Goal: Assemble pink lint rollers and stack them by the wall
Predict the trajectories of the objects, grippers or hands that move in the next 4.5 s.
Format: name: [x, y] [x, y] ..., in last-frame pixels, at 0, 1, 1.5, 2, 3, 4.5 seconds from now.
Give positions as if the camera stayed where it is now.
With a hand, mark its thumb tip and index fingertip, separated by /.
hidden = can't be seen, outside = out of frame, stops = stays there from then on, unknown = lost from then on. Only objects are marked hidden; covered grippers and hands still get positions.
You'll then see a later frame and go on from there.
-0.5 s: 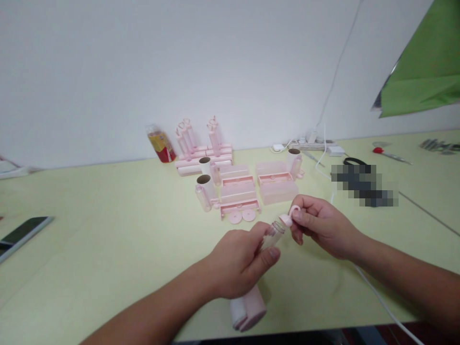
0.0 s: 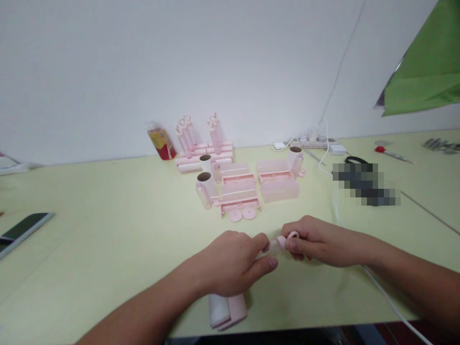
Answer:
pink lint roller: [234, 292] [230, 305] [257, 294] [269, 276] [266, 225] [269, 226]
pink hanging loop cap: [288, 240] [284, 249] [292, 226] [280, 244] [244, 297] [226, 281]
translucent pink roller cover: [280, 191] [280, 191] [280, 191] [280, 191] [280, 187] [289, 200]
left hand: [276, 261]/[259, 259] [275, 272]/[259, 265] [276, 252]/[289, 237] [280, 262]/[280, 260] [266, 232]/[273, 243] [264, 225]/[272, 241]
right hand: [283, 249]/[295, 257] [278, 259]/[297, 265] [287, 215]/[307, 239] unknown

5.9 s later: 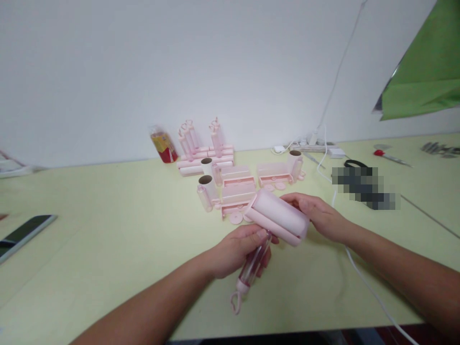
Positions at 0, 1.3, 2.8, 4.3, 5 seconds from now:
pink lint roller: [270, 230] [254, 138] stops
pink hanging loop cap: [238, 297] hidden hidden [252, 114] [252, 114]
translucent pink roller cover: [281, 211] [263, 137] [255, 143] [252, 147] [252, 147]
pink hanging loop cap: [217, 205] [217, 205] [217, 205] [216, 205] [231, 210]
left hand: [268, 232]/[274, 243] [242, 137]/[244, 135] [274, 125]/[272, 122] [216, 205]/[217, 200] [215, 205]/[211, 211]
right hand: [297, 200]/[279, 204] [285, 215]/[274, 208] [281, 216]/[272, 210] [279, 226]/[271, 222] [279, 227]/[271, 223]

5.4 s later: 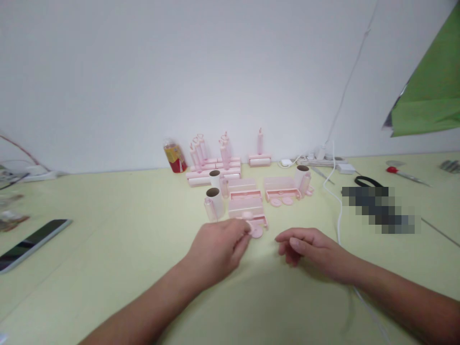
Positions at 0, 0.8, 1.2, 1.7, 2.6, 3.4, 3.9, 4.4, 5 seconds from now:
pink hanging loop cap: [248, 228] [292, 232] [288, 237] [288, 245] [287, 260] [286, 270] [292, 257] [298, 246] [298, 248]
translucent pink handle tube: [211, 210] [211, 210] [209, 209] [260, 233] [272, 265] [271, 273] [275, 269] [274, 245] [275, 249]
left hand: [245, 238]/[244, 238] [214, 203]/[196, 201] [213, 202]/[204, 211] [252, 233]/[248, 230] [275, 277]/[258, 282] [275, 292]/[257, 288] [277, 283]/[265, 274] [231, 214]/[229, 210] [213, 202]/[212, 199]
right hand: [288, 242]/[277, 246] [289, 237]/[291, 246] [287, 246]/[288, 247] [285, 253]/[284, 258] [288, 265]/[294, 269] [289, 278]/[293, 283] [288, 279]/[281, 272] [287, 253]/[284, 249] [290, 256]/[286, 252]

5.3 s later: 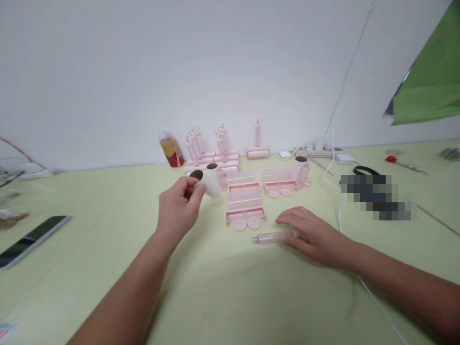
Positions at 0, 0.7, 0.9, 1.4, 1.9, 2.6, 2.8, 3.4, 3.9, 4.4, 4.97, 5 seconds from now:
white adhesive paper roll: [206, 184] [281, 209] [279, 213] [280, 215] [279, 218] [277, 223] [276, 224] [285, 254] [288, 252] [290, 242] [292, 238] [292, 237]
pink round end cap: [240, 224] [241, 223] [242, 222] [247, 221] [253, 217] [253, 214] [253, 214] [272, 231] [280, 226] [284, 213] hidden hidden
pink round end cap: [254, 222] [254, 222] [254, 222] hidden hidden hidden hidden hidden hidden [255, 224] [249, 234] [249, 233]
left hand: [206, 189]/[202, 190] [242, 227]/[236, 221] [243, 229]/[238, 225] [247, 228]/[239, 225] [253, 224]/[240, 225] [253, 221]/[241, 223] [252, 221]/[239, 226] [268, 239]/[264, 237] [277, 264]/[275, 228] [251, 232]/[259, 225] [248, 239]/[246, 239] [249, 238]/[246, 237]
right hand: [286, 241]/[278, 226] [293, 226]/[289, 209] [292, 227]/[288, 211] [295, 223]/[292, 209] [295, 225]/[290, 211] [291, 237]/[287, 223] [291, 239]/[287, 225] [292, 270]/[277, 216] [291, 265]/[280, 212] [292, 247]/[285, 212] [294, 232]/[294, 211] [295, 230]/[295, 211]

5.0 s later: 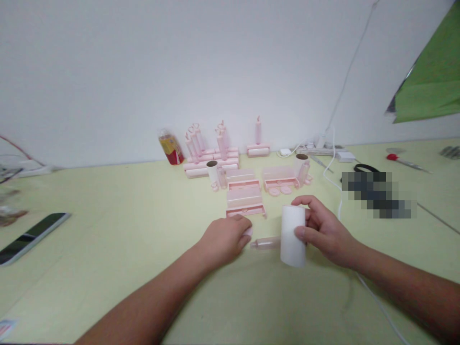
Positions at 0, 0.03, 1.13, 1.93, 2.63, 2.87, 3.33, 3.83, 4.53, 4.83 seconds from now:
white adhesive paper roll: [293, 236] [293, 235] [279, 214] [284, 209] [292, 206] [296, 210] [296, 213] [281, 228] [275, 237] [275, 241]
pink round end cap: [249, 231] [249, 231] [253, 212] [259, 203] [271, 210] [279, 219] [284, 224] [264, 242] [257, 254] [271, 246]
pink roller holder frame: [245, 211] [245, 211] hidden hidden [249, 210] [249, 212] [243, 216] [247, 222] [259, 218] [263, 218]
left hand: [248, 236]/[246, 236] [249, 235]/[246, 235] [253, 223]/[249, 212] [263, 239]/[255, 199] [243, 219]/[246, 204] [242, 223]/[244, 212] [233, 226]/[236, 226] [248, 211]/[249, 224] [260, 214]/[259, 226] [263, 218]/[261, 228]
right hand: [295, 230]/[294, 209] [295, 228]/[296, 209] [299, 211]/[297, 221] [300, 205]/[294, 210] [310, 196]/[307, 199] [311, 195]/[307, 200] [309, 195]/[304, 201] [299, 207]/[295, 213] [293, 217]/[291, 218] [293, 219]/[289, 220]

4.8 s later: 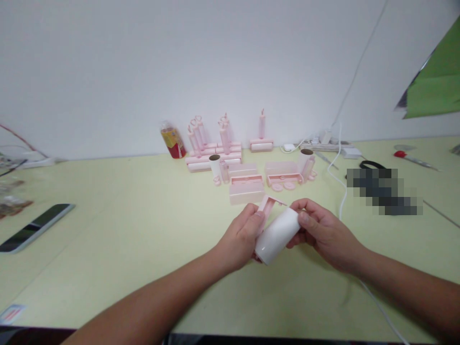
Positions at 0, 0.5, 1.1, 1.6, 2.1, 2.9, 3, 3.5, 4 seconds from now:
white adhesive paper roll: [278, 236] [293, 245] [293, 280] [291, 296] [290, 306] [292, 287] [292, 287] [285, 263] [259, 244]
pink round end cap: [274, 241] [304, 226] hidden hidden hidden [286, 250] [286, 249] [274, 231] [252, 210]
pink roller holder frame: [266, 213] [277, 225] [274, 277] [273, 298] [268, 313] [274, 288] [274, 288] [269, 267] [275, 244]
left hand: [266, 212]/[264, 222] [276, 234]/[276, 223] [295, 272]/[301, 236] [298, 276]/[296, 257] [306, 285]/[293, 269] [306, 284]/[297, 251] [306, 284]/[297, 251] [290, 249]/[280, 224] [272, 232]/[271, 207]
right hand: [297, 214]/[293, 215] [312, 220]/[279, 227] [298, 237]/[279, 283] [292, 243]/[278, 297] [298, 256]/[278, 305] [290, 240]/[272, 288] [290, 240]/[271, 288] [287, 240]/[266, 259] [292, 229]/[278, 249]

